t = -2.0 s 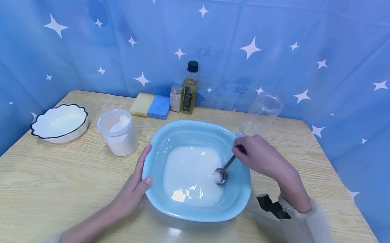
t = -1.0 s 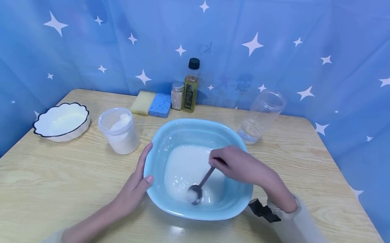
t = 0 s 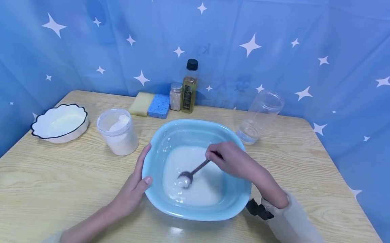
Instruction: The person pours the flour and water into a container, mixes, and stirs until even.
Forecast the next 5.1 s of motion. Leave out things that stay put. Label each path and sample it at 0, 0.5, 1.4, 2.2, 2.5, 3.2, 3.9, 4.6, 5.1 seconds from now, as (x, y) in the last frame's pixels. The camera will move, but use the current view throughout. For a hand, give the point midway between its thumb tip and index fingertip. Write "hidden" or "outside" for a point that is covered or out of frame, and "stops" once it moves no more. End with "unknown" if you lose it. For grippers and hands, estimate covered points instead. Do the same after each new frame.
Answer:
dark metal measuring spoon: (197, 169) (230, 162) (194, 178) (208, 153) (195, 179) (220, 153) (208, 185) (208, 156) (225, 180)
right hand: (213, 159) (240, 153) (211, 171) (221, 152) (212, 173) (234, 149) (226, 176) (224, 154) (240, 171)

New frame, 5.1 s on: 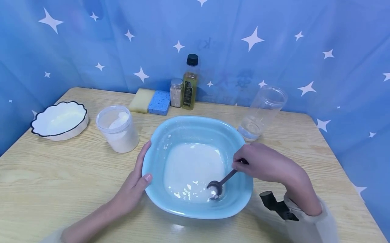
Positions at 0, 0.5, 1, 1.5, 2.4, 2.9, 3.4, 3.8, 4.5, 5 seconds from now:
dark metal measuring spoon: (226, 178) (226, 151) (197, 171) (223, 170) (188, 171) (209, 182) (221, 148) (204, 148) (210, 162) (211, 148)
right hand: (241, 169) (239, 148) (215, 167) (238, 163) (206, 172) (227, 177) (235, 148) (217, 152) (229, 162) (227, 152)

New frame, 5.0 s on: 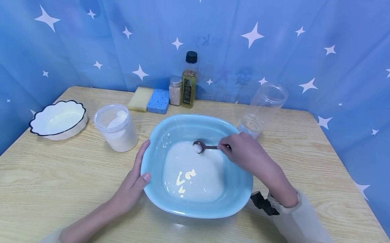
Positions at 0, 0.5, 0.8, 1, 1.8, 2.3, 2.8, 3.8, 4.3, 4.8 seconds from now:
dark metal measuring spoon: (210, 147) (201, 160) (222, 165) (226, 155) (195, 170) (221, 178) (211, 149) (225, 172) (216, 147) (190, 163)
right hand: (226, 151) (220, 164) (238, 166) (241, 157) (215, 173) (242, 174) (224, 153) (241, 167) (229, 147) (204, 162)

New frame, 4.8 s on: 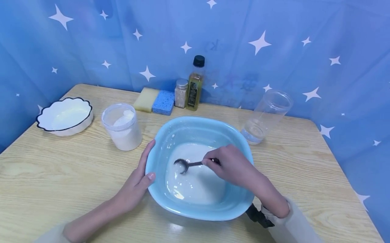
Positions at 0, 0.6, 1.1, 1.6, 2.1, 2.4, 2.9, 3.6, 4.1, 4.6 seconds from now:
dark metal measuring spoon: (194, 164) (223, 183) (224, 152) (193, 174) (221, 182) (232, 164) (208, 149) (210, 186) (232, 170) (211, 148)
right hand: (208, 164) (238, 180) (237, 154) (209, 178) (241, 182) (248, 163) (221, 153) (228, 186) (248, 165) (223, 152)

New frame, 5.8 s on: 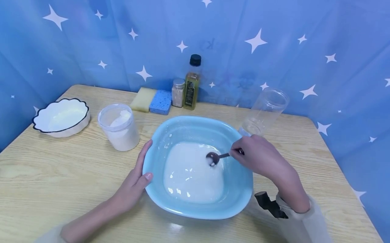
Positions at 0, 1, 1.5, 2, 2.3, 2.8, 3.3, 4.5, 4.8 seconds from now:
dark metal measuring spoon: (224, 155) (191, 134) (187, 134) (188, 137) (189, 139) (190, 142) (190, 149) (190, 144) (185, 146)
right hand: (239, 157) (207, 135) (203, 136) (205, 141) (206, 145) (208, 146) (205, 152) (204, 146) (199, 148)

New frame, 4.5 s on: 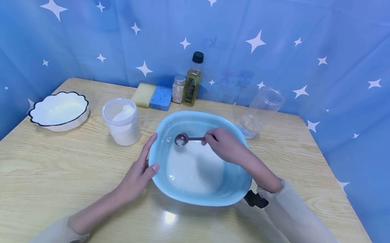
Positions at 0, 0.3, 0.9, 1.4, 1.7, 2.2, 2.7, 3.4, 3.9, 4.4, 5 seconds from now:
dark metal measuring spoon: (194, 139) (190, 141) (190, 146) (192, 142) (190, 145) (191, 144) (192, 140) (194, 145) (200, 147) (221, 154) (194, 157)
right hand: (208, 141) (203, 143) (204, 146) (205, 143) (203, 145) (206, 145) (207, 143) (207, 145) (213, 149) (233, 150) (206, 148)

